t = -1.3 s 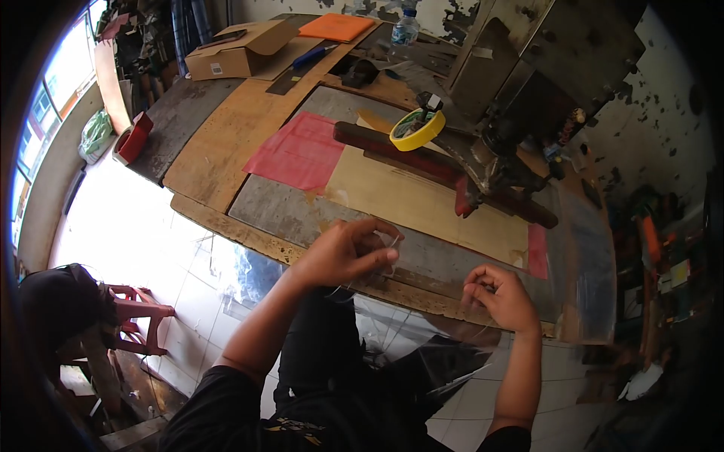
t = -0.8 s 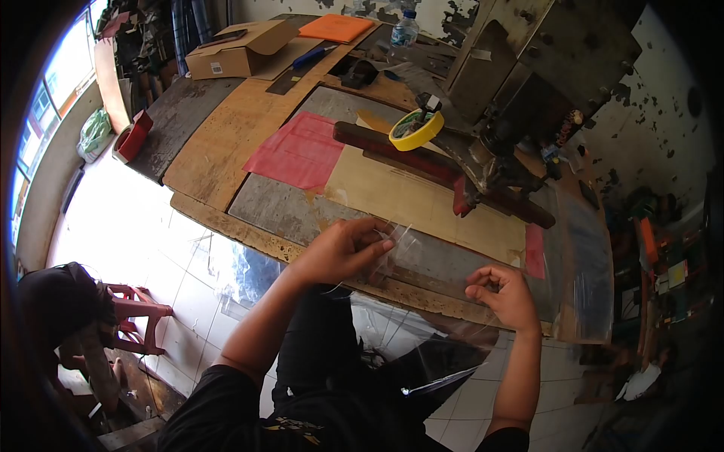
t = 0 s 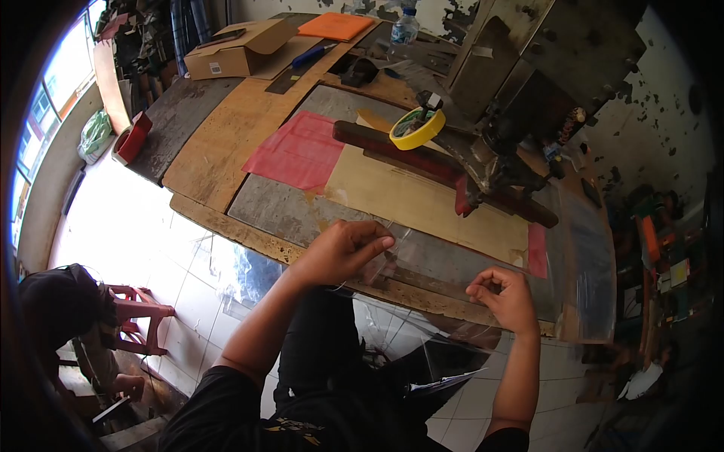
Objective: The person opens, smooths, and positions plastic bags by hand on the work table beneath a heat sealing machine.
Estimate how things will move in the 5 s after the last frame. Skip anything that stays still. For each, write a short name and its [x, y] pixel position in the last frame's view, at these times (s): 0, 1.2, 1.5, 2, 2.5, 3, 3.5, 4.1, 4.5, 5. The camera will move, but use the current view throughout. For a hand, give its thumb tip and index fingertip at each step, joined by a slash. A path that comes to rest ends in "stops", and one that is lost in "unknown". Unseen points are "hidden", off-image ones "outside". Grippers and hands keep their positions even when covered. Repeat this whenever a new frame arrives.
clear plastic bag: [419, 316] [422, 313] [424, 311] [425, 311] [428, 313] [434, 313] [432, 314] [430, 316] [440, 309] [440, 285]
left hand: [389, 244]/[385, 247] [384, 233]/[382, 239] [380, 225]/[380, 229] [377, 219]/[374, 228] [376, 220]/[374, 227] [378, 219]/[373, 226] [377, 220]/[374, 228] [379, 222]/[375, 228] [388, 219]/[383, 220] [394, 191]/[390, 188]
right hand: [470, 289]/[473, 288] [478, 301]/[487, 282] [493, 320]/[503, 289] [500, 310]/[503, 294] [511, 296]/[510, 297] [519, 292]/[518, 291] [517, 292]/[520, 294] [521, 290]/[529, 282] [523, 258]/[530, 252] [508, 237]/[511, 235]

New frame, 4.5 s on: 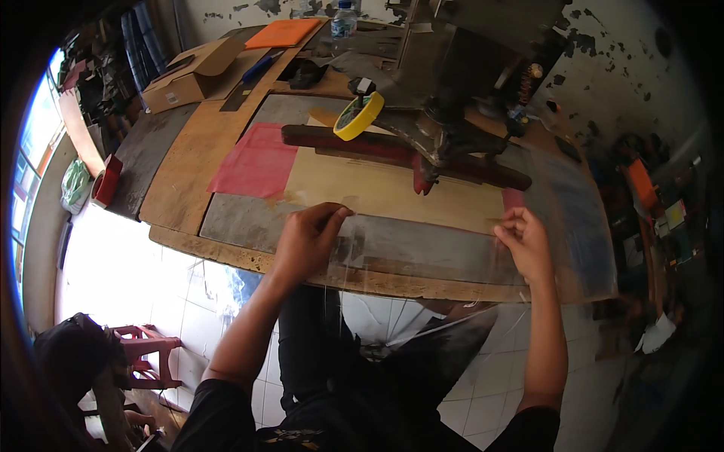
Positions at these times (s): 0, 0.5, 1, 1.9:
clear plastic bag: [416, 292] [415, 268] [416, 260] [418, 238]
left hand: [344, 211]/[341, 213] [350, 182]/[346, 180] [347, 190]/[347, 183] [350, 178]/[352, 171]
right hand: [497, 226]/[504, 218] [480, 207]/[483, 205] [484, 211]/[481, 206] [484, 202]/[478, 190]

